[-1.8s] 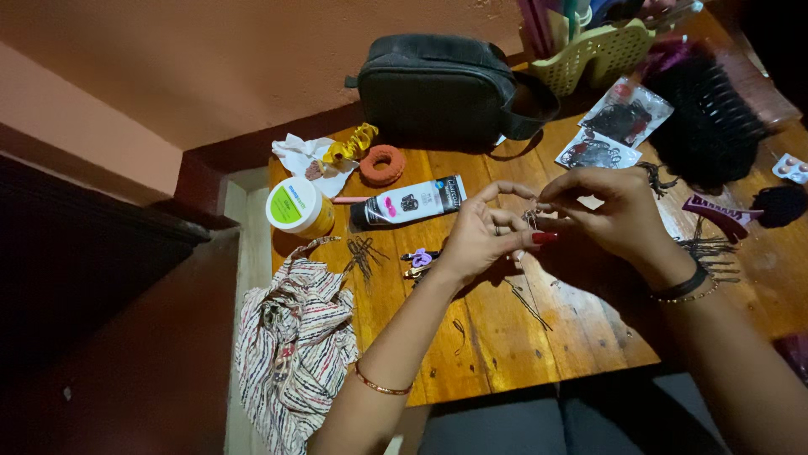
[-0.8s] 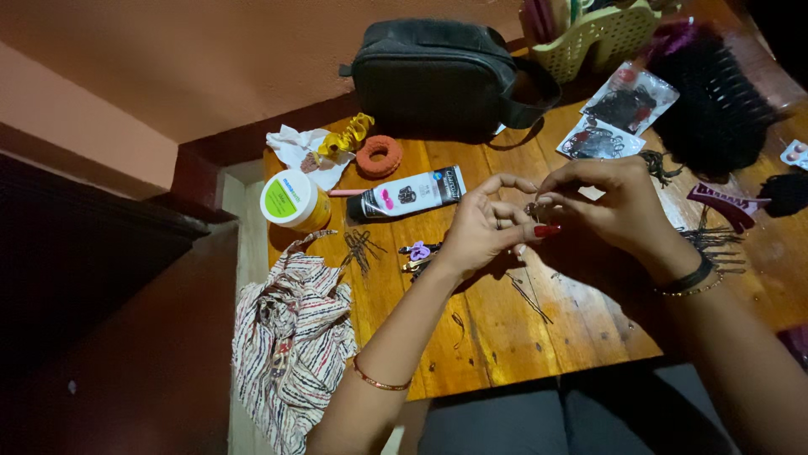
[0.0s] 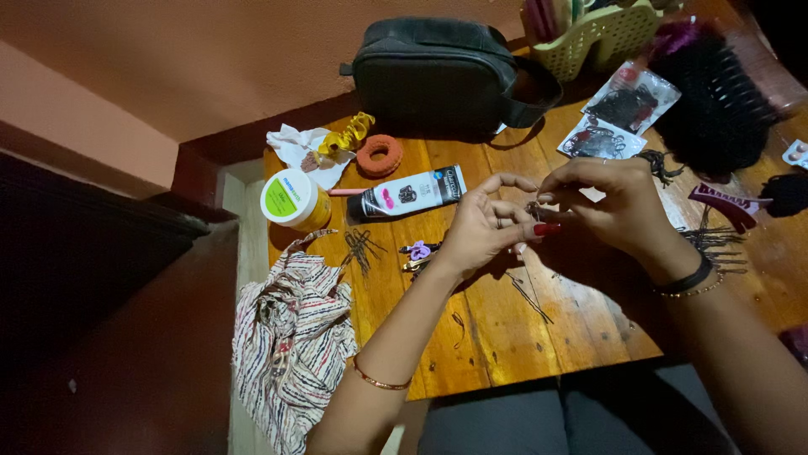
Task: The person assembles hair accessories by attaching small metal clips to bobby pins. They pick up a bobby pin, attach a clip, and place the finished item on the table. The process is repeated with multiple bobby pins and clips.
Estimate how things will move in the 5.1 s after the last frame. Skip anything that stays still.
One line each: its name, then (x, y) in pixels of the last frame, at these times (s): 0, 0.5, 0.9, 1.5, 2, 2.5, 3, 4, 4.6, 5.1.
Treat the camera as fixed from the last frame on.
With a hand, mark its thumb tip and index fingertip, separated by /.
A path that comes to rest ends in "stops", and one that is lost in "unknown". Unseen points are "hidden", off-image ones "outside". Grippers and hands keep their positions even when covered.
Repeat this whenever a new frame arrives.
bunch of small metal pins: (535, 210) (536, 210) (536, 206) (535, 202) (532, 197) (526, 201) (526, 213) (525, 196) (523, 200) (532, 200)
left hand: (538, 227)/(532, 188) (539, 228)/(533, 188) (540, 219)/(534, 189) (530, 210)/(527, 185) (517, 196)/(526, 178) (531, 207)/(532, 183) (521, 199)/(527, 188) (531, 209)/(527, 186) (527, 218)/(527, 185) (521, 212)/(525, 185)

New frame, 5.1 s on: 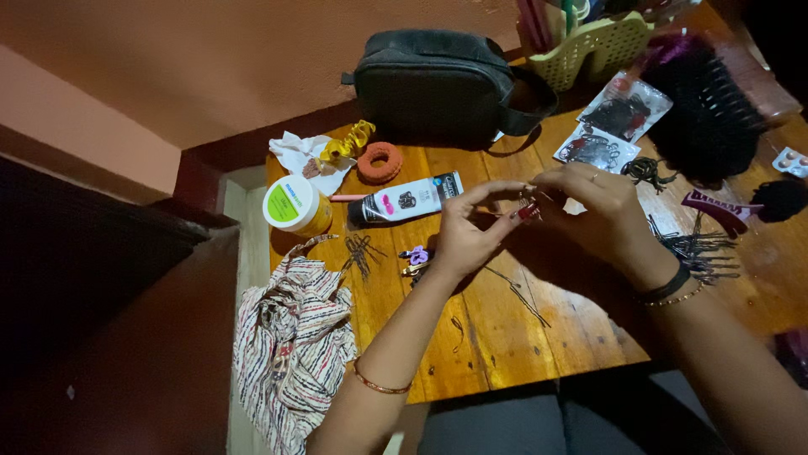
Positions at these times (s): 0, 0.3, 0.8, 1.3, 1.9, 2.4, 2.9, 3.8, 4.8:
bunch of small metal pins: (530, 206) (525, 203) (529, 205) (523, 212) (523, 205) (521, 212) (521, 213) (517, 218) (530, 216)
left hand: (520, 217)/(523, 191) (507, 208)/(514, 194) (506, 211)/(516, 208) (507, 197)/(510, 193) (512, 198)/(518, 189) (517, 202)/(522, 185) (514, 203)/(522, 186) (508, 209)/(525, 199) (522, 204)/(534, 208)
right hand: (537, 203)/(537, 181) (538, 204)/(536, 180) (542, 196)/(542, 171) (547, 190)/(543, 172) (537, 200)/(530, 189) (537, 203)/(532, 190) (538, 210)/(525, 198) (553, 200)/(528, 195) (541, 197)/(537, 168)

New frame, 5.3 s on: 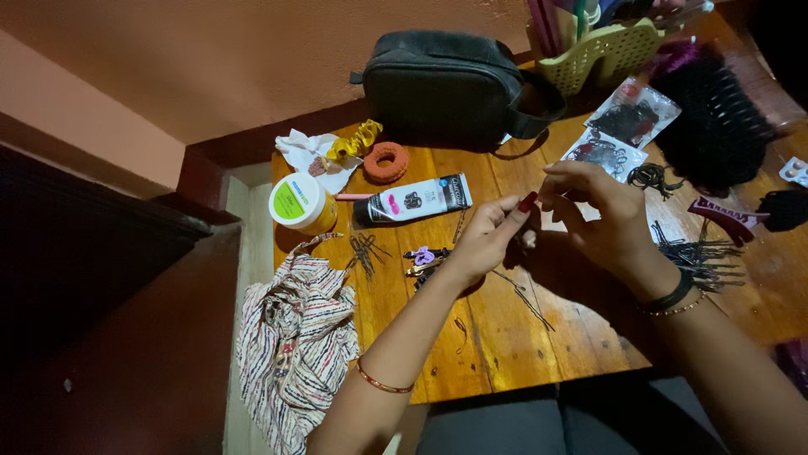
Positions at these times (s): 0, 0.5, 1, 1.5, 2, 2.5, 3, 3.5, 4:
bunch of small metal pins: (533, 217) (528, 209) (528, 205) (528, 207) (480, 203) (491, 210) (505, 228) (539, 241) (536, 239)
black bobby pin: hidden hidden hidden hidden hidden hidden (538, 244) (563, 235) (558, 233)
left hand: (530, 205)/(544, 215) (517, 198)/(525, 215) (518, 200)/(529, 214) (519, 201)/(532, 214) (489, 178)/(491, 194) (510, 204)/(503, 208) (523, 225)/(514, 225) (550, 221)/(549, 224) (544, 215)/(551, 219)
right hand: (548, 199)/(550, 164) (543, 211)/(539, 185) (543, 213)/(543, 193) (539, 215)/(539, 200) (548, 211)/(550, 200) (522, 280)/(532, 267) (557, 263)/(557, 251) (581, 245)/(580, 238) (577, 249)/(571, 243)

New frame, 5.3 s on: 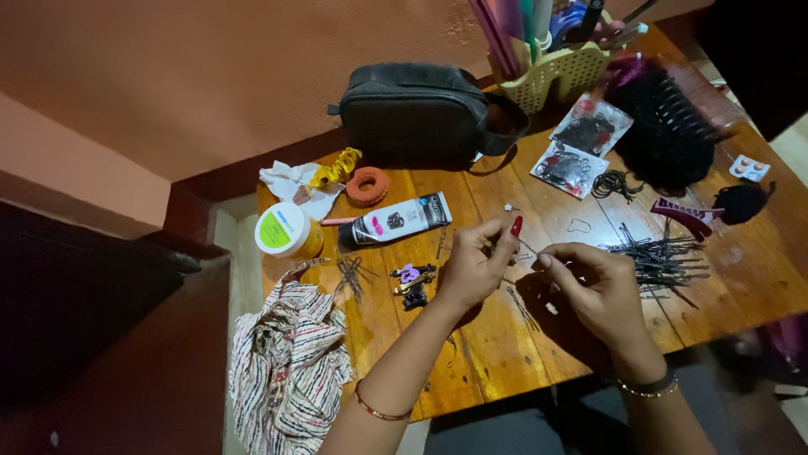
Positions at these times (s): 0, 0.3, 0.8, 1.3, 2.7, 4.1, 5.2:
bunch of small metal pins: (516, 255) (521, 257) (527, 263) (531, 262) (530, 263) (529, 262) (515, 256)
left hand: (515, 233)/(516, 246) (524, 233)/(522, 250) (532, 247)/(529, 253) (529, 241)/(534, 259) (531, 252)/(528, 265) (529, 246)/(524, 257) (511, 233)/(510, 251)

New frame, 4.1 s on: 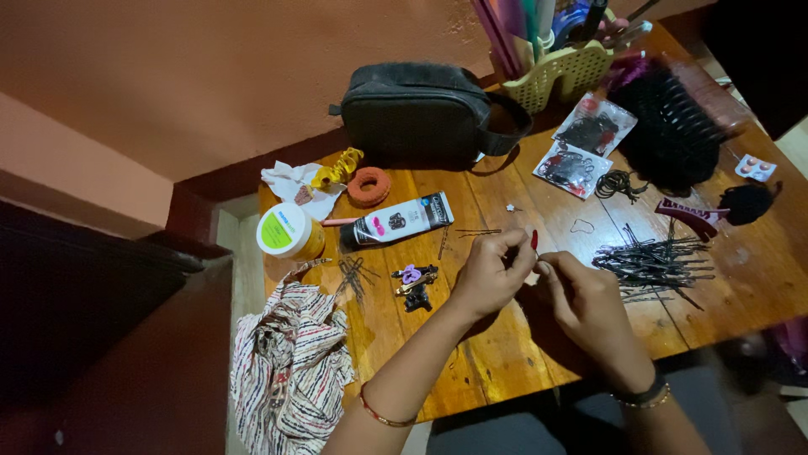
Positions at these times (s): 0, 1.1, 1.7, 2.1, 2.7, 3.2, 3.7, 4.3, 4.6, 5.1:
bunch of small metal pins: (533, 264) (519, 257) (523, 257) (518, 263) (519, 265) (534, 267) (535, 266) (516, 259) (524, 253) (505, 262)
black bobby pin: hidden (528, 251) (530, 253) (533, 256) stops
left hand: (533, 248)/(527, 259) (514, 235)/(513, 252) (521, 236)/(518, 258) (518, 235)/(524, 257) (523, 238)/(527, 258) (538, 246)/(532, 267) (539, 249)/(528, 268) (514, 236)/(518, 244) (520, 228)/(520, 239) (507, 223)/(511, 240)
right hand: (543, 269)/(539, 261) (548, 269)/(541, 265) (548, 269)/(540, 263) (551, 268)/(545, 259) (550, 270)/(548, 263) (549, 270)/(547, 261) (548, 267)/(549, 263) (549, 271)/(543, 260) (552, 274)/(546, 262) (560, 269)/(558, 261)

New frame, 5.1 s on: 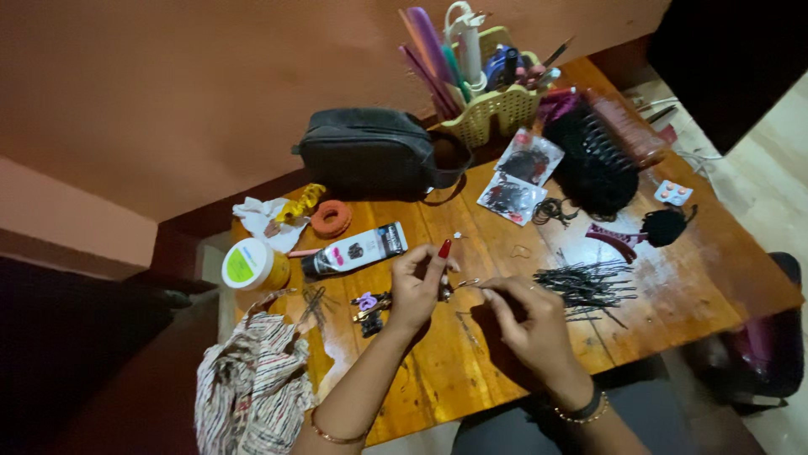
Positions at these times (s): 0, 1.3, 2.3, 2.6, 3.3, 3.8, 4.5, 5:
bunch of small metal pins: (446, 288) (450, 292) (488, 289) (477, 285) (477, 300) (474, 301) (471, 291) (470, 292)
left hand: (445, 252)/(451, 267) (451, 249)/(457, 260) (488, 278)/(487, 275) (478, 270)/(477, 273) (481, 280)/(478, 284) (480, 276)/(478, 281) (475, 272)/(474, 283) (473, 269)/(471, 287)
right hand: (489, 293)/(487, 286) (473, 331)/(484, 314) (500, 287)/(506, 273) (489, 296)/(487, 288) (490, 301)/(486, 300) (486, 298)/(483, 293) stops

